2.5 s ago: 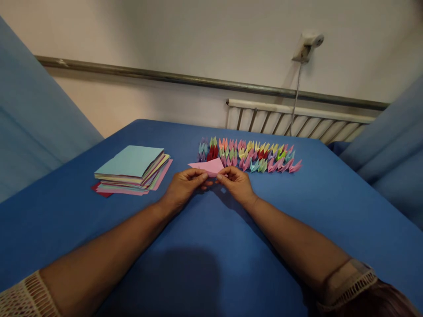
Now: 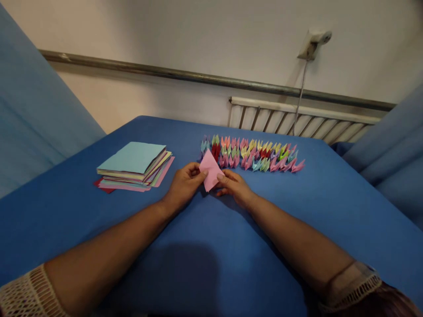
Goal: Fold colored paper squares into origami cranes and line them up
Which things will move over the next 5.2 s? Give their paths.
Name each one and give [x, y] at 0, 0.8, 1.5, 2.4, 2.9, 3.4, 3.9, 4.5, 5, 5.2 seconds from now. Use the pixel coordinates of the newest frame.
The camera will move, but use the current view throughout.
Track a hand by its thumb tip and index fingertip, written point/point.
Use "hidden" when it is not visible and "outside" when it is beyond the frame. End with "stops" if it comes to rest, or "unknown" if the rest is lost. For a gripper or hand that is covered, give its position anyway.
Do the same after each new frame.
pink folded origami paper: [210, 170] [223, 176] [218, 168] [221, 171] [221, 186] [217, 182] [217, 185] [213, 195] stops
left hand: [212, 174]/[208, 174] [215, 181]/[217, 179] [215, 179]/[214, 175] [215, 179]/[211, 170] [217, 185]/[213, 186] [215, 177]/[211, 176] [215, 177]/[212, 178] [212, 189]/[215, 171] [210, 204]/[211, 197] [213, 202]/[211, 196]
right hand: [214, 179]/[214, 180] [219, 173]/[221, 169] [217, 182]/[216, 178] [218, 176]/[227, 154] [222, 174]/[224, 173] [214, 180]/[220, 180] [212, 182]/[218, 181] [217, 192]/[216, 186] [218, 203]/[216, 193] [215, 201]/[216, 193]

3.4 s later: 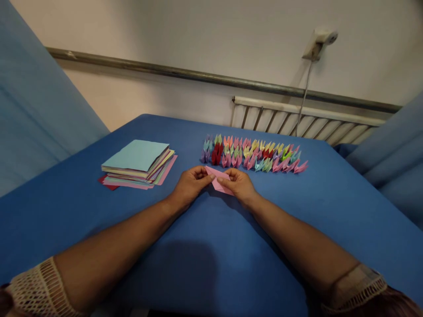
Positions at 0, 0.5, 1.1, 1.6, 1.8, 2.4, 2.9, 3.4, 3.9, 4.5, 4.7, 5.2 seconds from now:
pink folded origami paper: [220, 180] [220, 184] [215, 194] stops
left hand: [218, 176]/[213, 175] [218, 176]/[215, 176] [215, 188]/[217, 170] [212, 202]/[214, 196] [215, 200]/[214, 195] [213, 190]/[209, 195] [212, 191]/[214, 191] [206, 199]/[213, 198] [207, 204]/[216, 192] [206, 206]/[212, 199] [207, 210]/[214, 198] [210, 209]/[216, 196]
right hand: [217, 179]/[222, 179] [214, 181]/[221, 180] [220, 190]/[218, 184] [220, 202]/[218, 192] [217, 200]/[218, 192] [219, 189]/[222, 193] [220, 189]/[222, 191] [220, 189]/[225, 190] [216, 187]/[224, 187] stops

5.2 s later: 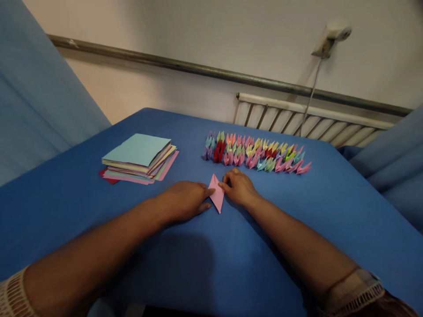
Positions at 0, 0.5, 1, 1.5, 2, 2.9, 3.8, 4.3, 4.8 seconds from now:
pink folded origami paper: [217, 193] [217, 193] [216, 193] [216, 193] [214, 191] [215, 193] [216, 176] [213, 172] [210, 170]
left hand: [210, 207]/[216, 194] [211, 205]/[219, 191] [211, 196]/[210, 195] [217, 186]/[218, 169] [215, 192]/[219, 172] [220, 186]/[217, 187] [217, 173]/[218, 172] [214, 172]/[216, 168] [208, 168]/[209, 164]
right hand: [220, 184]/[225, 185] [221, 183]/[225, 185] [222, 191]/[224, 184] [217, 199]/[219, 177] [215, 201]/[215, 176] [217, 181]/[220, 181] [220, 175]/[223, 178] [217, 181]/[220, 176] [220, 179]/[220, 173]

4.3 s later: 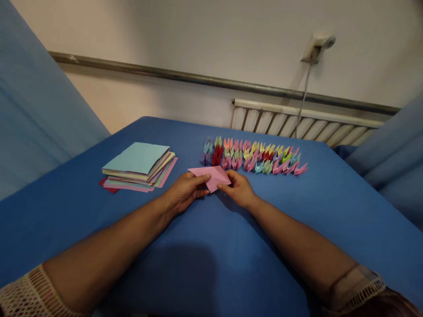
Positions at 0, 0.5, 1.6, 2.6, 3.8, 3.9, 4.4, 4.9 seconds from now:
pink folded origami paper: [211, 177] [209, 175] [215, 178] [212, 185] [210, 190] [210, 189] [211, 190] [207, 185]
left hand: [213, 177]/[214, 173] [207, 173]/[208, 169] [213, 179]/[216, 176] [219, 182]/[220, 182] [214, 174]/[216, 176] [213, 173]/[217, 174] [213, 172]/[218, 174] [209, 169]/[211, 171]
right hand: [217, 186]/[219, 181] [219, 183]/[219, 178] [218, 181]/[222, 172] [218, 183]/[220, 180] [215, 180]/[219, 183] [216, 179]/[218, 183] [214, 186]/[219, 189] [213, 187]/[217, 190]

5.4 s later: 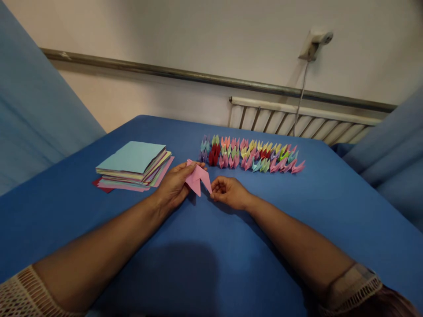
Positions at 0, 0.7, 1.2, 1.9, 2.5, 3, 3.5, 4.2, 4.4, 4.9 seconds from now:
pink folded origami paper: [198, 178] [197, 178] [209, 182] [210, 183] [208, 184] [213, 186] [210, 183] [212, 187] [215, 188] [217, 188]
left hand: [197, 163]/[201, 164] [198, 162]/[200, 163] [201, 163]/[213, 170] [214, 177]/[212, 180] [215, 182]/[211, 185] [218, 189]/[212, 187] [215, 185]/[210, 183] [207, 188]/[209, 181] [211, 192]/[217, 188] [212, 196]/[217, 192]
right hand: [210, 198]/[212, 191] [208, 195]/[211, 197] [211, 179]/[218, 188] [212, 180]/[218, 191] [212, 180]/[216, 179] [224, 167]/[226, 181] [217, 175]/[223, 179] [223, 185]/[223, 187] [223, 185]/[223, 186] [233, 178]/[235, 178]

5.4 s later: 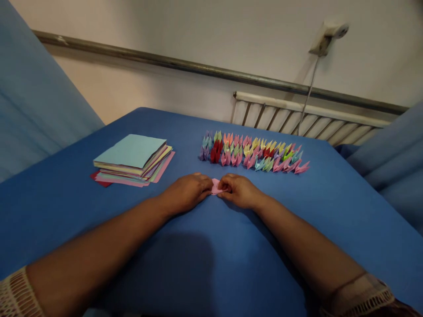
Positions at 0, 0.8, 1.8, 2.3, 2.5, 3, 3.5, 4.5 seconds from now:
left hand: [213, 192]/[214, 193] [211, 188]/[211, 183] [211, 184]/[214, 184] [213, 193]/[216, 191] [212, 191]/[215, 192] [211, 192]/[212, 193] [213, 192]/[214, 191] [214, 187]/[214, 188]
right hand: [220, 194]/[219, 191] [221, 196]/[211, 195] [222, 198]/[212, 195] [220, 195]/[213, 193] [218, 193]/[213, 192] [223, 192]/[215, 193] [226, 193]/[216, 191] [219, 187]/[219, 188]

